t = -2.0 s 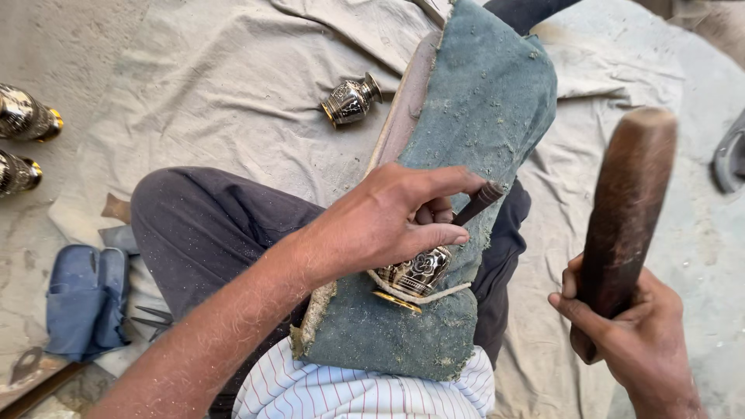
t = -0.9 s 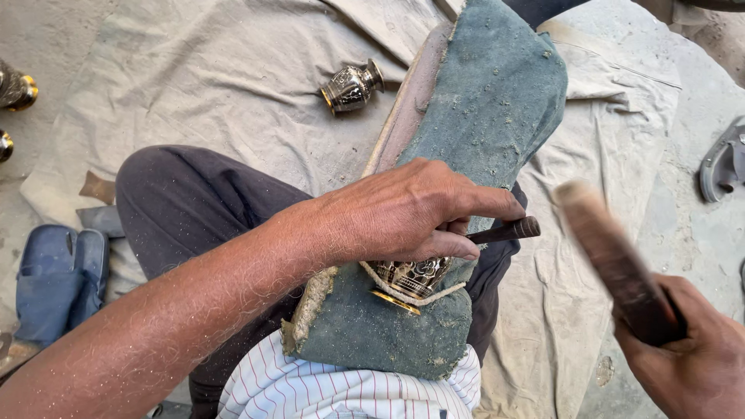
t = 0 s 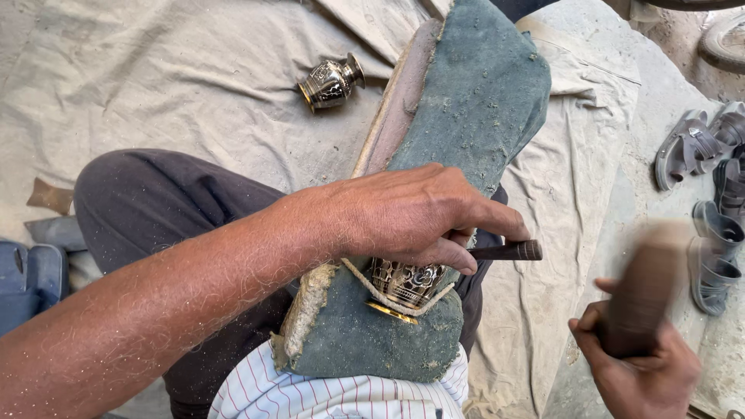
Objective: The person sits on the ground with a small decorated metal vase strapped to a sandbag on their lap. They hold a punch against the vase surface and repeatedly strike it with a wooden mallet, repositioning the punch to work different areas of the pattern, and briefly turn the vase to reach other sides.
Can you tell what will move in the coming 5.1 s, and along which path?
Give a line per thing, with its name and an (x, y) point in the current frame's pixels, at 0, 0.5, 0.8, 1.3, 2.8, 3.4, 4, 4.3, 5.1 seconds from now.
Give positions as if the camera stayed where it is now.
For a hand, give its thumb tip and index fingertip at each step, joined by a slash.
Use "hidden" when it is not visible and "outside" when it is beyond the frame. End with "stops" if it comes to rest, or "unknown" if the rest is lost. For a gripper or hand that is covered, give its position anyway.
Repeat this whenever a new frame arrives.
wooden mallet: (643, 293) (684, 322) (594, 304) (639, 322) (613, 223) (620, 262) (713, 283) (631, 270) (660, 279)
dark metal punch: (503, 251) (505, 258) (503, 262) (502, 268) (471, 221) (479, 230) (487, 238) (487, 243) (491, 249)
left hand: (469, 280)/(526, 233) (471, 284)/(531, 242) (467, 284)/(527, 248) (466, 287)/(528, 256) (457, 258)/(488, 200) (461, 262)/(503, 207) (460, 265)/(509, 219) (459, 268)/(512, 224) (463, 272)/(520, 235)
right hand: (582, 327)/(601, 312) (582, 330)/(598, 322) (591, 335)/(606, 318) (583, 334)/(604, 321) (630, 275)/(633, 245) (649, 287)/(640, 267) (628, 294)/(647, 278) (627, 303)/(639, 284) (639, 316)/(656, 287)

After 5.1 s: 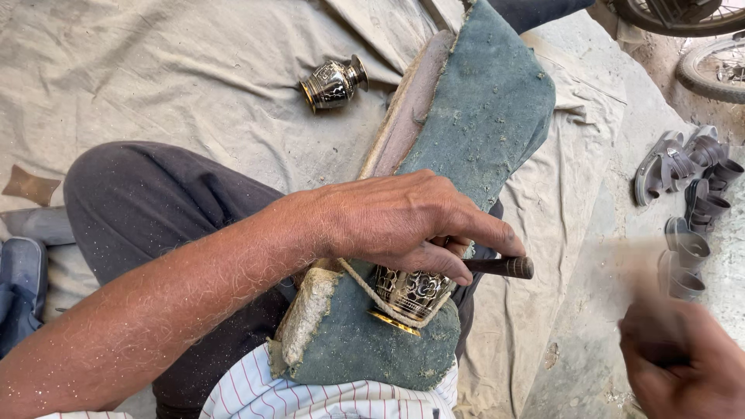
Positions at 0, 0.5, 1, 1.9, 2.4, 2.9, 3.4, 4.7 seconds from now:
wooden mallet: (646, 297) (606, 309) (603, 290) (553, 285) (602, 308) (540, 307) (599, 360) (642, 295)
dark metal punch: (495, 267) (492, 268) (485, 260) (485, 261) (484, 260) (480, 273) (478, 279) (457, 269)
left hand: (467, 288)/(524, 253) (464, 288)/(520, 254) (461, 283)/(508, 245) (456, 284)/(498, 247) (460, 288)/(498, 251) (454, 293)/(496, 260) (447, 294)/(491, 270) (438, 298)/(474, 257)
right hand: (625, 332)/(643, 304) (613, 342)/(627, 327) (595, 325)/(611, 306) (560, 323)/(575, 312) (524, 330)/(544, 320) (516, 333)/(533, 317) (541, 328)/(562, 327) (558, 347)/(582, 332)

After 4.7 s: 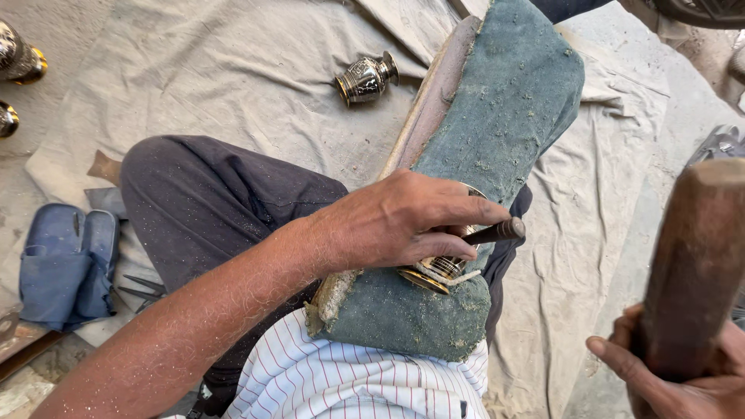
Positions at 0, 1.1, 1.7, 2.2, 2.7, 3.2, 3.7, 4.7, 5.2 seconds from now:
wooden mallet: (693, 277) outside outside outside outside outside outside (484, 365) (486, 331)
dark metal punch: (490, 234) (505, 242) (514, 257) (517, 253) (516, 250) (514, 246) (512, 245) (417, 192) (431, 206)
small engraved metal vase: (445, 254) (445, 254) (445, 254) (445, 254) (445, 254) (445, 254) (445, 254) (444, 234) (465, 239)
left hand: (471, 263)/(507, 221) (486, 270)/(531, 225) (487, 278)/(540, 238) (490, 277)/(543, 241) (490, 275)/(540, 234) (492, 271)/(544, 225) (486, 270)/(534, 227) (417, 223)/(425, 176) (429, 239)/(435, 195)
right hand: (599, 333)/(626, 317) (688, 382)/(690, 362) (639, 367)/(674, 359) (672, 388)/(700, 400) (679, 349)/(712, 363) (682, 356)/(717, 359) (669, 349)/(711, 348) (477, 296)/(494, 250) (481, 313)/(492, 261)

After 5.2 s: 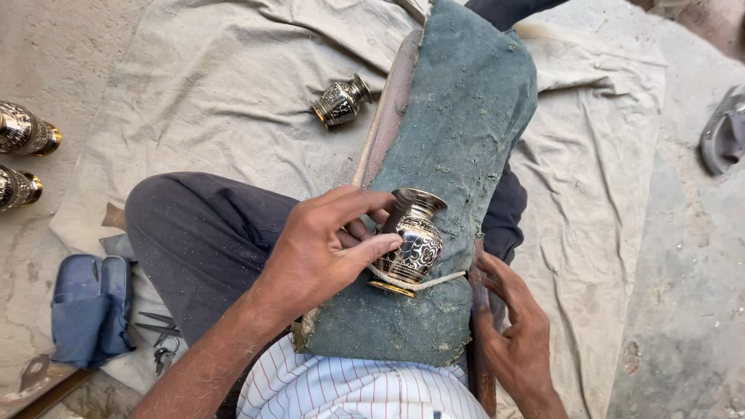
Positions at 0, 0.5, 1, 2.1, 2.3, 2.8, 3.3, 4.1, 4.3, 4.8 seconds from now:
wooden mallet: (481, 332) (596, 288) (618, 217) (624, 246) (629, 224) (630, 256) (611, 287) (627, 235) (631, 145) (602, 93)
dark metal punch: (395, 214) (430, 198) (446, 202) (444, 215) (441, 209) (448, 196) (470, 229) (419, 206) (420, 209) (410, 209)
small engraved metal vase: (410, 243) (409, 260) stops
left hand: (396, 246)/(398, 203) (432, 228)/(433, 176) (440, 233)/(454, 182) (436, 243)/(452, 193) (434, 239)/(446, 193) (442, 237)/(456, 182) (452, 254)/(488, 218) (425, 240)/(425, 186) (424, 242)/(422, 191) (421, 236)/(411, 189)
right hand: (480, 314)/(483, 260) (570, 339)/(575, 269) (555, 251)/(574, 220) (600, 242)/(609, 244) (602, 245)/(607, 230) (578, 268)/(590, 244) (550, 292)/(570, 270) (572, 255)/(591, 219) (597, 233)/(609, 207) (602, 175)/(616, 160)

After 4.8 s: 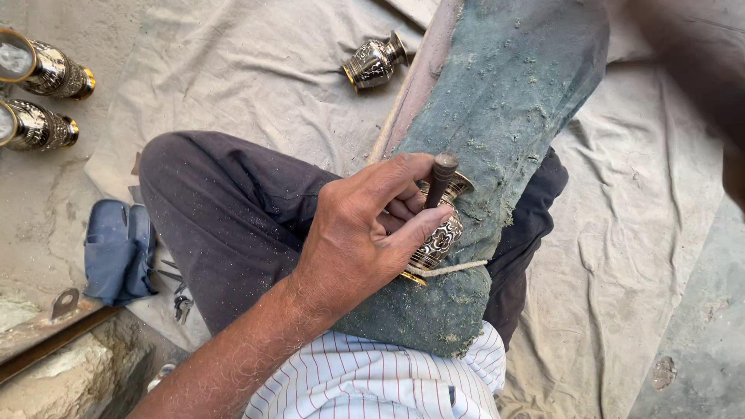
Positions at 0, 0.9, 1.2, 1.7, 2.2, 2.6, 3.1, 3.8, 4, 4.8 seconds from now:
wooden mallet: (696, 64) (651, 175) (671, 186) outside outside outside outside (707, 295) outside (732, 314)
dark metal punch: (439, 184) (467, 203) (469, 198) (476, 195) (483, 197) (493, 218) (506, 219) (518, 231) (520, 233) (519, 246)
left hand: (447, 217)/(442, 162) (458, 238)/(472, 184) (463, 235)/(484, 176) (462, 237)/(488, 181) (467, 234)/(496, 172) (476, 245)/(510, 192) (481, 250)/(523, 196) (486, 263)/(535, 209) (487, 264)/(536, 212) (484, 273)/(540, 229)
right hand: (675, 167)/(697, 150) (680, 252)/(703, 235) (677, 279)/(706, 246) (691, 296)/(730, 267) (689, 317)/outside (680, 323)/(712, 306) (720, 342)/(741, 321) (712, 353)/(730, 336) (720, 355)/(735, 333) (715, 357)/(741, 348)

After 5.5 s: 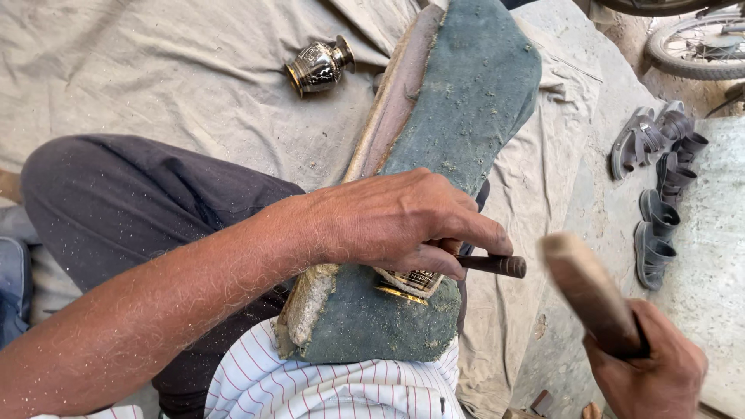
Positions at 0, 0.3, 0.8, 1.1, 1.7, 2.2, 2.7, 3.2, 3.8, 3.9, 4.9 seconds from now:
wooden mallet: (592, 296) (613, 301) (606, 314) (516, 293) (675, 247) (636, 265) (697, 315) (699, 323) (708, 341) (623, 294) (587, 298)
dark metal punch: (490, 264) (491, 264) (491, 270) (486, 232) (484, 235) (490, 243) (493, 248) (495, 250) (497, 251) (495, 254) (488, 258)
left hand: (458, 286)/(507, 254) (458, 288)/(507, 255) (462, 285)/(510, 258) (468, 261)/(508, 217) (460, 261)/(502, 216) (463, 268)/(509, 226) (463, 272)/(513, 235) (471, 277)/(525, 239) (469, 274)/(525, 238) (462, 278)/(519, 250) (457, 279)/(504, 251)
right hand: (590, 331)/(611, 317) (588, 327)/(609, 318) (583, 332)/(603, 327) (515, 338)/(527, 317) (607, 300)/(628, 287) (604, 307)/(625, 287) (606, 312)/(626, 307) (612, 307)/(637, 306) (627, 312)/(639, 313) (620, 316)/(634, 309) (609, 336)/(626, 325)

